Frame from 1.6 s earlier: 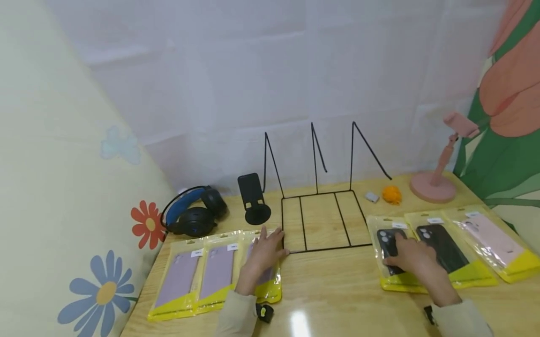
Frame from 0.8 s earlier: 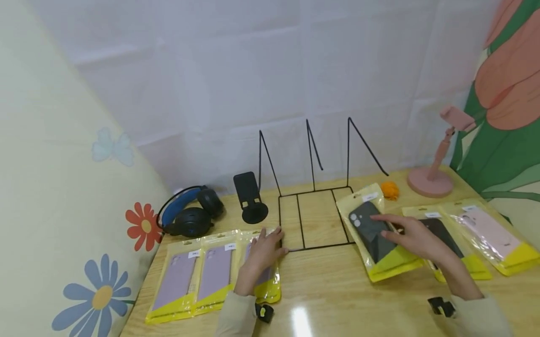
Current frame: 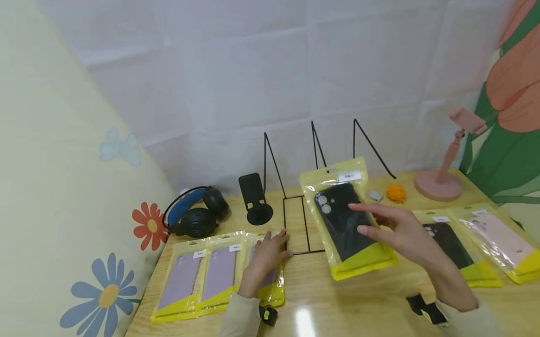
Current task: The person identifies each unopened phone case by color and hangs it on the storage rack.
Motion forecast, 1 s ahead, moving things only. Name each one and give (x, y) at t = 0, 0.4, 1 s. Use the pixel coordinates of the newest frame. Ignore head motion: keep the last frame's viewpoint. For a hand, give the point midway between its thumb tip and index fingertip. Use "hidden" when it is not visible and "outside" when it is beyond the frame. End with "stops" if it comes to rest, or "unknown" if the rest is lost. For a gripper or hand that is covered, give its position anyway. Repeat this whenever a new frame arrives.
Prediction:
black phone case in yellow packet: (345, 221) (333, 203) (315, 161)
right hand: (336, 215) (323, 198) (305, 156)

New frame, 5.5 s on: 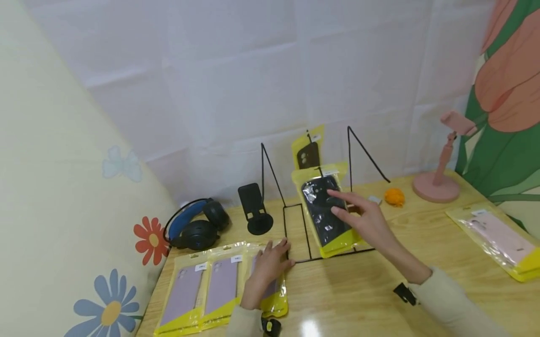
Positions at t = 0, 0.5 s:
black phone case in yellow packet: (326, 211) (314, 175)
right hand: (312, 200) (304, 174)

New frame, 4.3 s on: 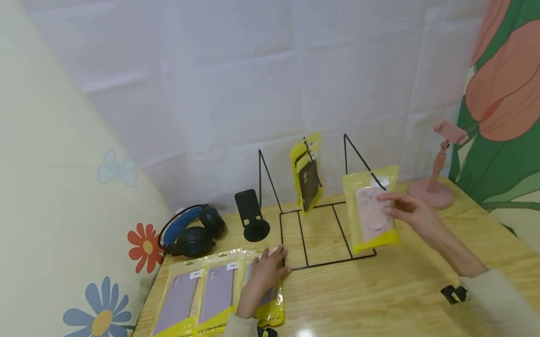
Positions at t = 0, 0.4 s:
pink phone case in yellow packet: (374, 212) (357, 184)
right hand: (362, 203) (347, 177)

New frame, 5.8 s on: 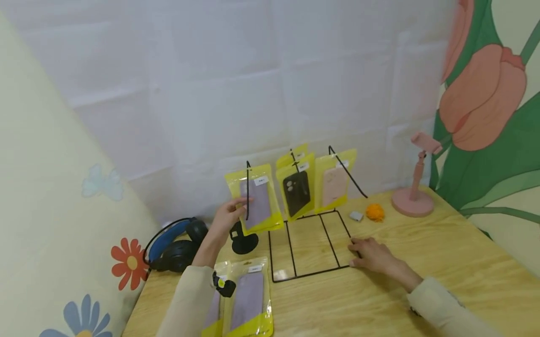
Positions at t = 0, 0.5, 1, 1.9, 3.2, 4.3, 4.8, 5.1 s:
purple phone case in yellow packet: (256, 200) (249, 171) stops
purple phone case in yellow packet: (213, 306) (213, 306) (203, 308) (198, 306) (244, 268) (255, 208) stops
left hand: (234, 201) (225, 212) (192, 289) (182, 296) (216, 259) (228, 208) (232, 253) (240, 292)

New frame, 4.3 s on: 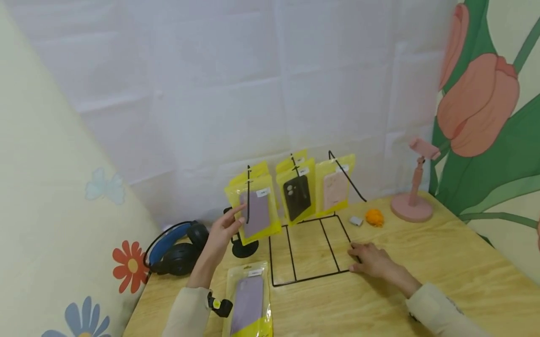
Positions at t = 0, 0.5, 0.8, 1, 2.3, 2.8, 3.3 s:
purple phone case in yellow packet: (247, 303) (247, 303) (249, 301) (246, 300) (247, 306) (241, 310) (240, 272)
left hand: (228, 211) (232, 256) (240, 295) (228, 295) (218, 296) (218, 298) (219, 271)

